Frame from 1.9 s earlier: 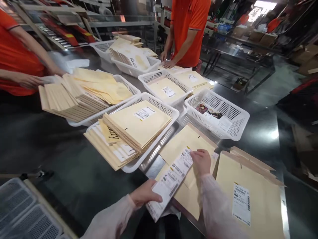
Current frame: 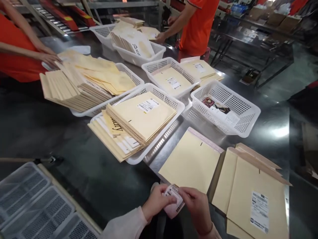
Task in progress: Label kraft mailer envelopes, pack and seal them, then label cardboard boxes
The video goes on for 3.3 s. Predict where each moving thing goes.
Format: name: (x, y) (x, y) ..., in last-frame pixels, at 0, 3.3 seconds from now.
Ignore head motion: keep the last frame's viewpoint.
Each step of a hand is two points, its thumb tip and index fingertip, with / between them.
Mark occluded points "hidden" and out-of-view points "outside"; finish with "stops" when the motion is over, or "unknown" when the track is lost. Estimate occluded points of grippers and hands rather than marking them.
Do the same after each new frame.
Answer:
strip of white shipping labels: (173, 201) (171, 225)
white shipping label: (173, 195) (251, 217)
right hand: (180, 188)/(177, 190) (175, 232)/(171, 219)

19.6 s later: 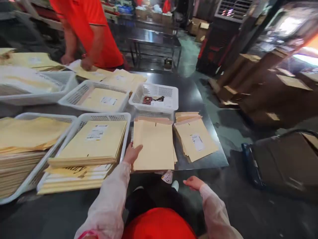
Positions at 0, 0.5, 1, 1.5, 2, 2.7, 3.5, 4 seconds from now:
strip of white shipping labels: (167, 177) (169, 174) (170, 184) (154, 170) (154, 187) (163, 168) (151, 174) (148, 181)
stack of kraft mailer envelopes: (154, 146) (149, 141) stops
kraft mailer envelope: (154, 143) (150, 141) (150, 141) (150, 141) (150, 142) (162, 138) (186, 130) (186, 130)
white shipping label: hidden (171, 171) (167, 179) (146, 163) (145, 149) (164, 144) (190, 138) (190, 138)
white shipping label: hidden hidden hidden hidden (155, 179) (161, 161) (149, 146) hidden
left hand: (142, 145)/(139, 142) (169, 186)/(163, 176) (170, 182)/(169, 182) (160, 178)/(160, 167) (161, 199)/(161, 193) (167, 175)/(169, 173) (157, 166)/(157, 161) (152, 189)/(157, 185)

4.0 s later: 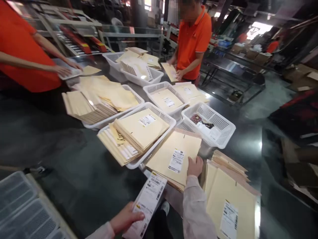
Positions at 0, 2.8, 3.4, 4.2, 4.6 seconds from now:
strip of white shipping labels: (147, 204) (170, 199) (161, 194) (146, 201) (158, 209)
kraft mailer envelope: hidden (174, 154) (174, 154) (176, 155) (217, 196)
white shipping label: hidden (174, 188) (161, 187) (174, 161) (213, 205)
white shipping label: hidden hidden hidden (150, 189) (160, 198)
left hand: (144, 218)/(149, 215) (169, 212)/(170, 212) (164, 183)/(163, 183) (144, 205)/(147, 207) (159, 203)/(159, 209)

